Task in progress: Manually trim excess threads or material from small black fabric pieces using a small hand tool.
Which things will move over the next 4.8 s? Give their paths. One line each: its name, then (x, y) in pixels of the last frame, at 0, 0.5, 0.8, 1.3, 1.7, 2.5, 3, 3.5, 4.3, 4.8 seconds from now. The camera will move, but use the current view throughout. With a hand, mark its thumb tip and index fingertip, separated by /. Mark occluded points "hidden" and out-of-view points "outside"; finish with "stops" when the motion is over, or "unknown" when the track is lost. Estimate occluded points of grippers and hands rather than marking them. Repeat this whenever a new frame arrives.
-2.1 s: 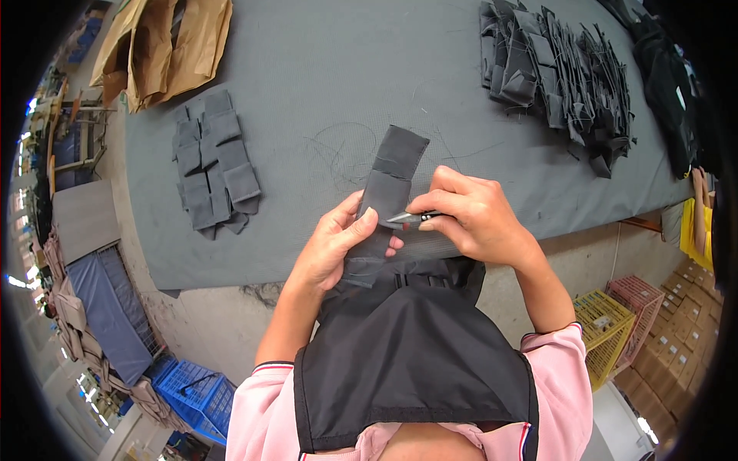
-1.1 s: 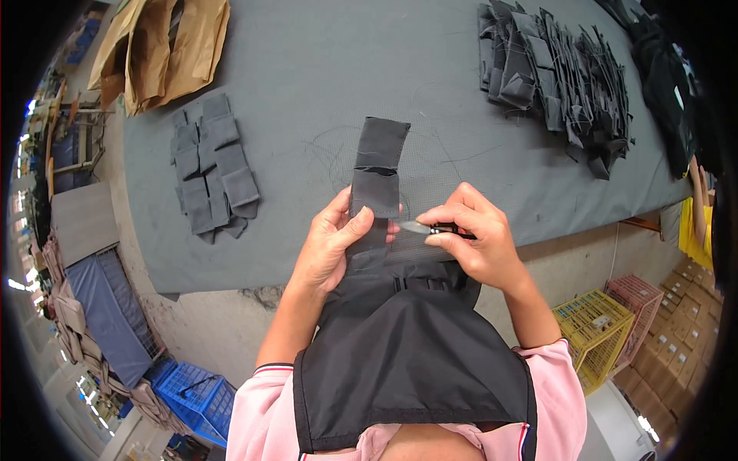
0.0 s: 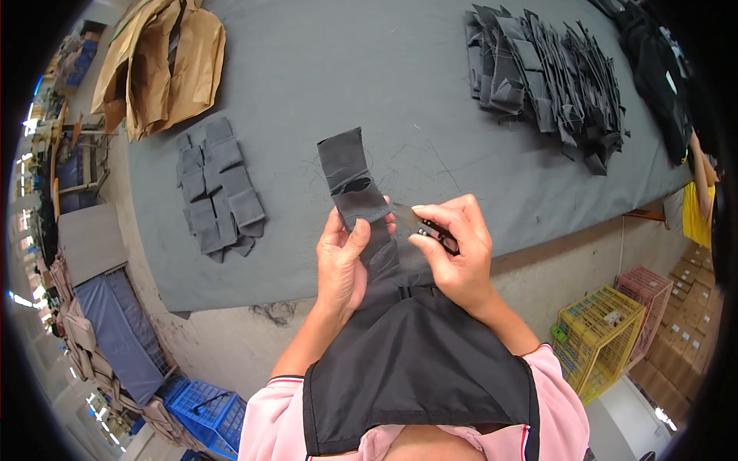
dark gray fabric strip: (363, 210) (363, 208) (366, 205) (387, 208) (367, 202) (376, 208) (370, 211) (374, 216) (388, 224) (390, 225)
black thread snips: (429, 228) (411, 228) (399, 222) (451, 220) (426, 220) (435, 203) (431, 206) (412, 193) (399, 204) (404, 208)
left hand: (367, 218)/(367, 196) (362, 216)/(365, 194) (363, 216)/(365, 193) (381, 217)/(385, 194) (374, 209)/(371, 189) (380, 217)/(374, 191) (374, 212)/(376, 199) (381, 222)/(380, 201) (394, 234)/(378, 193) (400, 236)/(382, 197)
right hand: (414, 233)/(419, 210) (389, 236)/(397, 235) (393, 221)/(389, 213) (413, 239)/(419, 231) (425, 228)/(431, 203) (409, 212)/(415, 195) (420, 211)/(425, 185) (425, 204)/(420, 183) (414, 212)/(405, 191) (417, 214)/(406, 192)

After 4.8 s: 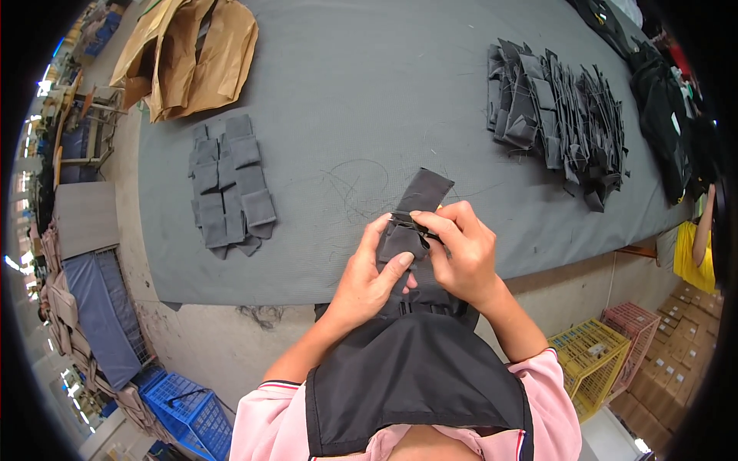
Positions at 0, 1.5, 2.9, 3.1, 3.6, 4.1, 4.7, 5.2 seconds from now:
dark gray fabric strip: (401, 242) (360, 199) (378, 199) (381, 199) (361, 205) (369, 203) stops
black thread snips: (417, 227) (416, 268) (393, 272) (396, 272) (401, 315) (428, 259) (419, 259) (417, 264)
left hand: (410, 253)/(395, 215) (348, 170)/(357, 176) (373, 177)/(382, 182) (373, 177)/(384, 182) (351, 169)/(364, 174) (360, 177)/(372, 180) (363, 180)/(373, 184) (365, 182)/(375, 187)
right hand: (428, 234)/(422, 212) (417, 272)/(417, 254) (405, 278)/(396, 263) (410, 278)/(402, 265) (407, 288)/(397, 286) (424, 264)/(426, 244) (425, 267)/(425, 251) (422, 270)/(420, 255)

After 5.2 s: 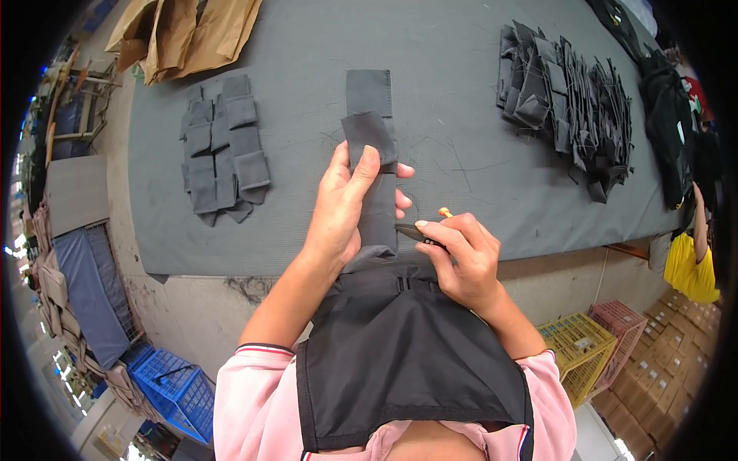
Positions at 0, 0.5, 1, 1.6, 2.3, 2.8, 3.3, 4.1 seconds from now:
dark gray fabric strip: (378, 169) (374, 172) (388, 156) (390, 146) (380, 142) (382, 159) (373, 174) (378, 173)
black thread snips: (420, 235) (429, 242) (428, 232) hidden hidden hidden (420, 227) (400, 231)
left hand: (372, 141)/(380, 150) (366, 146)/(378, 152) (386, 151)/(383, 139) (388, 147)/(384, 135) (390, 152)/(378, 129) (393, 163)/(380, 131) (370, 150)/(377, 158) (370, 153)/(376, 154)
right hand: (424, 243)/(424, 225) (404, 248)/(407, 225) (407, 235)/(409, 229) (393, 211)/(391, 214) (391, 204)/(393, 208) (408, 217)/(408, 215) (416, 232)/(424, 211) (408, 240)/(410, 221)

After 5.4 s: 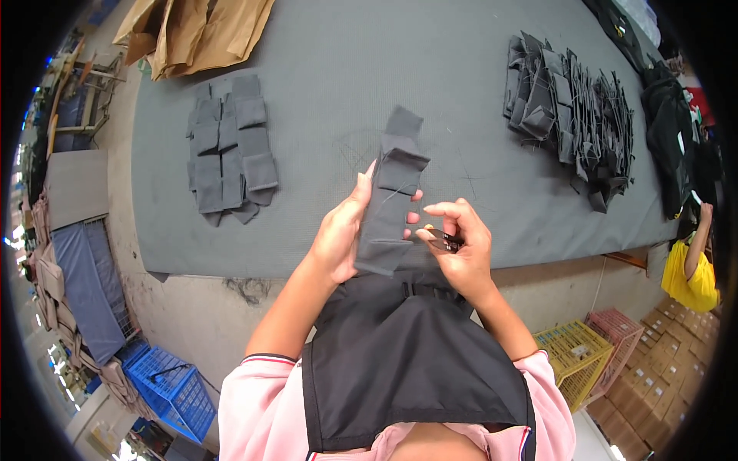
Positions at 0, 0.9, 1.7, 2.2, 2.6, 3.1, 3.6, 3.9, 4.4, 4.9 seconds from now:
dark gray fabric strip: (392, 194) (407, 220) (398, 227) (400, 227) (406, 230) (406, 229) (402, 216) (408, 215) (407, 198) (398, 199)
black thread snips: (445, 240) (454, 161) (445, 248) (449, 242) (428, 236) (451, 236) (436, 231) (442, 229) (460, 207) (483, 187)
left hand: (364, 173)/(395, 166) (420, 251)/(406, 219) (411, 275)/(392, 226) (410, 268)/(404, 223) (414, 275)/(398, 242) (420, 272)/(398, 237) (335, 187)/(350, 206) (342, 201)/(333, 183) (403, 198)/(390, 193) (394, 199)/(373, 183)
right hand: (418, 230)/(427, 205) (433, 160)/(428, 169) (434, 251)/(446, 231) (443, 244)/(449, 229) (426, 243)/(433, 227) (432, 237)/(439, 223) (408, 242)/(415, 240) (416, 233)/(420, 233) (440, 202)/(430, 212) (468, 182)/(454, 184)

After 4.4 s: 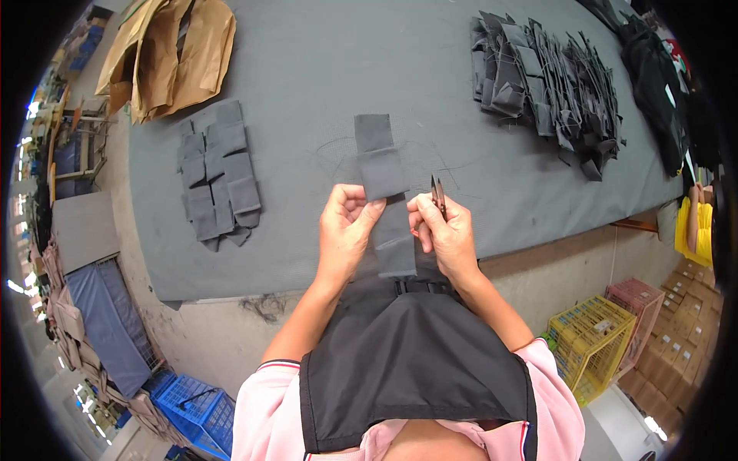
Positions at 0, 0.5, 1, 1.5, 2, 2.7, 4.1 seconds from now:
dark gray fabric strip: (386, 198) (378, 201) (370, 196) (374, 204) (363, 202) (382, 223) (386, 243)
black thread snips: (439, 199) (461, 175) (408, 273) (431, 197) (437, 198) (416, 208) (426, 217)
left hand: (382, 199)/(369, 196) (373, 202)/(352, 188) (360, 182)/(341, 173) (394, 219)/(380, 176) (360, 191)/(370, 184) (369, 204)/(386, 202) (365, 215)/(385, 219)
right hand: (419, 197)/(411, 208) (444, 173)/(431, 177) (404, 251)/(391, 240) (398, 206)/(403, 203) (417, 200)/(431, 174) (406, 214)/(407, 195) (410, 226)/(413, 204)

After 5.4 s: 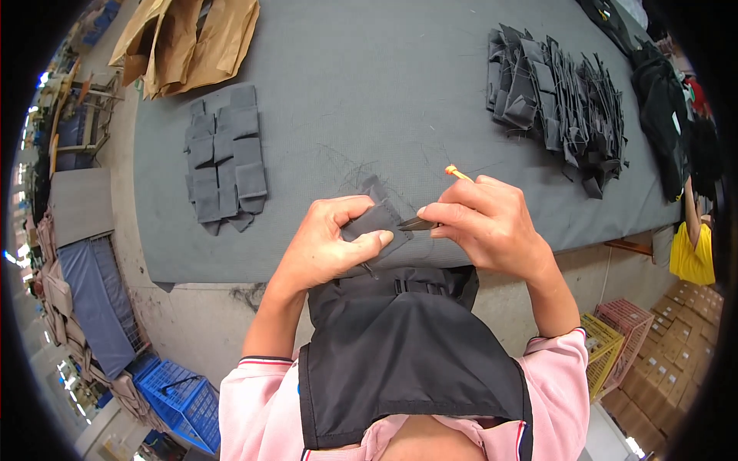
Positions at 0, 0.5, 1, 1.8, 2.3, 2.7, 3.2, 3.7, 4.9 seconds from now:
dark gray fabric strip: (376, 224) (389, 215) (387, 217) (390, 227) (409, 213) (391, 210) (391, 219) (393, 221) (398, 221)
black thread snips: (419, 222) (431, 215) (417, 212) (425, 226) (435, 179) (453, 239) (439, 242) (442, 236) (404, 239)
left hand: (384, 235)/(363, 233) (401, 221)/(376, 218) (404, 221)/(381, 218) (384, 193)/(395, 209) (387, 198)/(393, 213) (384, 181)/(375, 207) (387, 188)/(372, 217) (389, 195)/(363, 222) (397, 196)/(377, 223)
right hand: (438, 232)/(432, 211) (423, 221)/(429, 195) (416, 219)/(423, 194) (419, 223)/(401, 190) (411, 184)/(418, 194) (435, 239)/(447, 221) (424, 247)/(428, 228) (434, 242)/(437, 224) (414, 249)/(417, 231)

